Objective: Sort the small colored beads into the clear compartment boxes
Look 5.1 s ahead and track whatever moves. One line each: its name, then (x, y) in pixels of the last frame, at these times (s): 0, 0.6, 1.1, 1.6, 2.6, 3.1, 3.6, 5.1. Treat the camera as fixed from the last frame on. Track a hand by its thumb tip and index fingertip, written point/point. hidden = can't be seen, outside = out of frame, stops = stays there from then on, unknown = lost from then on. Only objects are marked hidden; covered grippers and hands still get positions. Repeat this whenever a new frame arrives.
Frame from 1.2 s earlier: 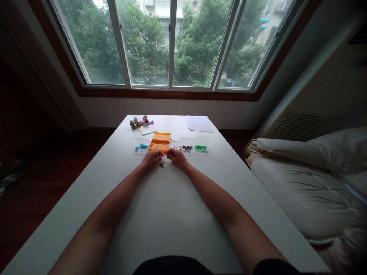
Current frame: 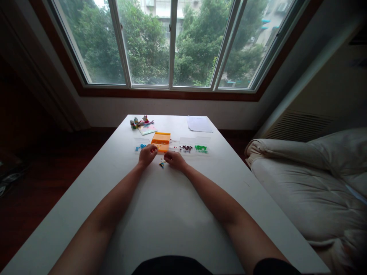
left hand: (157, 150)/(157, 150) (140, 146)/(139, 147) (144, 146)/(144, 147) (147, 147)/(147, 148) (150, 149)/(150, 149) (150, 149)/(150, 149) stops
right hand: (166, 159)/(165, 159) (162, 167)/(161, 166) (161, 167)/(159, 165) (162, 166)/(160, 165) (161, 166)/(161, 165) (164, 165)/(162, 163) (162, 166)/(161, 167) (176, 147)/(176, 148)

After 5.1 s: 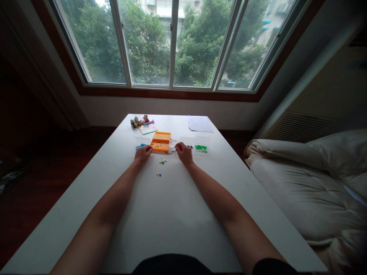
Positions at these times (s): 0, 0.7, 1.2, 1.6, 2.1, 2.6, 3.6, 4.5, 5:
small blue bead: hidden hidden hidden hidden hidden hidden hidden (158, 163) (152, 152)
left hand: (152, 150)/(153, 150) (163, 160)/(165, 160) (164, 159)/(165, 159) (161, 172)/(157, 170) (161, 171)/(160, 170) (159, 168)/(161, 166) (163, 164)/(163, 162) (156, 166)/(158, 164) (152, 152)/(153, 153)
right hand: (176, 147)/(176, 147) (172, 152)/(170, 152) (169, 156)/(166, 156) (170, 155)/(167, 155) (170, 156)/(167, 156) (170, 156)/(167, 156) (168, 158)/(164, 157) stops

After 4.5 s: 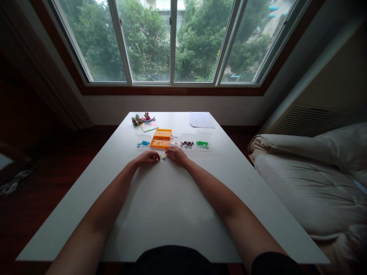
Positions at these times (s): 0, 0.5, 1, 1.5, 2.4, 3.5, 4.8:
small blue bead: (159, 160) (153, 149) (146, 146) hidden hidden hidden hidden
small blue bead: (164, 159) (164, 159) (164, 159) (164, 159) hidden (165, 159) (145, 144)
left hand: (158, 162)/(159, 161) (153, 148)/(154, 150) (146, 145)/(147, 145) (144, 146)/(143, 140) (165, 161)/(167, 160) (164, 162)/(167, 161) (147, 147)/(146, 141)

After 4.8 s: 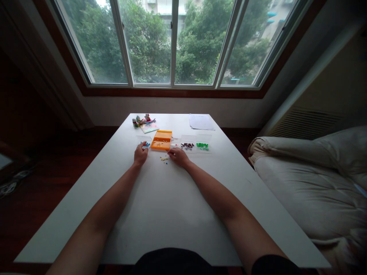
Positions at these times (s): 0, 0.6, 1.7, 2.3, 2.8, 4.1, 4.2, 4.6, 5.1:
left hand: (147, 148)/(147, 142) (165, 162)/(167, 162) (161, 158)/(159, 160) stops

